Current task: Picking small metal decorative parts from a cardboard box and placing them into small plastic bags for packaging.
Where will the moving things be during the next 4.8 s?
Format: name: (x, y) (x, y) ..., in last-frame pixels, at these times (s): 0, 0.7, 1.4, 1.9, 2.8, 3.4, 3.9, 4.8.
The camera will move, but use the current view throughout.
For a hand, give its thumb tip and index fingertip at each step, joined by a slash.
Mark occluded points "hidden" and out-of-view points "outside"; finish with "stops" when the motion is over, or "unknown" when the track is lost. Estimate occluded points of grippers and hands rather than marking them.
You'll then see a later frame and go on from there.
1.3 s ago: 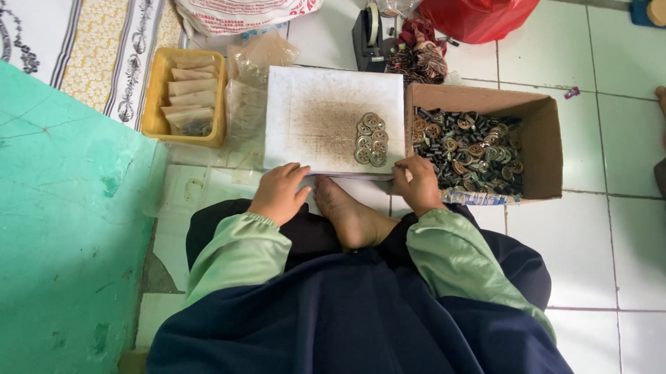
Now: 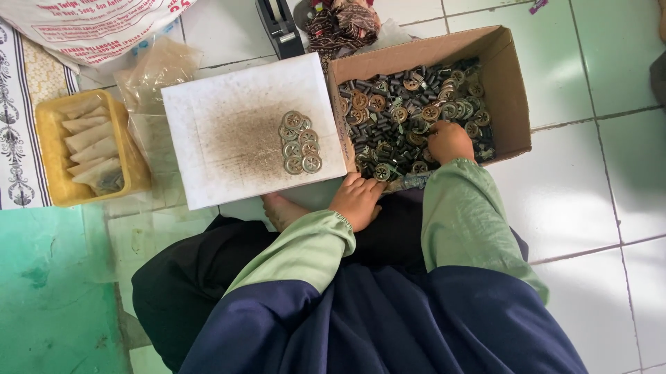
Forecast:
round metal decorative part: hidden hidden (422, 121) (348, 150) (297, 159) (305, 141) stops
left hand: (381, 208)/(382, 185) (379, 206)/(382, 185) (379, 205)/(380, 185) (321, 192)/(326, 176) (287, 217)/(280, 194) (185, 201)/(184, 196) (178, 182)/(178, 176) (187, 180)/(189, 180)
right hand: (435, 135)/(432, 130) (423, 132)/(427, 117) (428, 129)/(427, 121) (352, 158)/(350, 146) (282, 173)/(277, 164) (201, 231)/(203, 225) (198, 199)/(203, 187) (196, 203)/(205, 196)

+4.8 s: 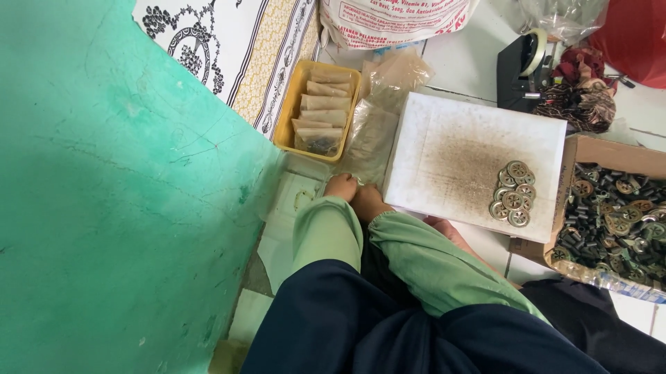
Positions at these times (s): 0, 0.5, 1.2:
small clear plastic bag: (360, 175) (362, 173) (480, 265)
left hand: (356, 177)/(349, 175) (362, 170)/(356, 168) (472, 299)/(486, 264)
right hand: (353, 200)/(362, 197) (352, 203)/(354, 196) (490, 273)/(487, 265)

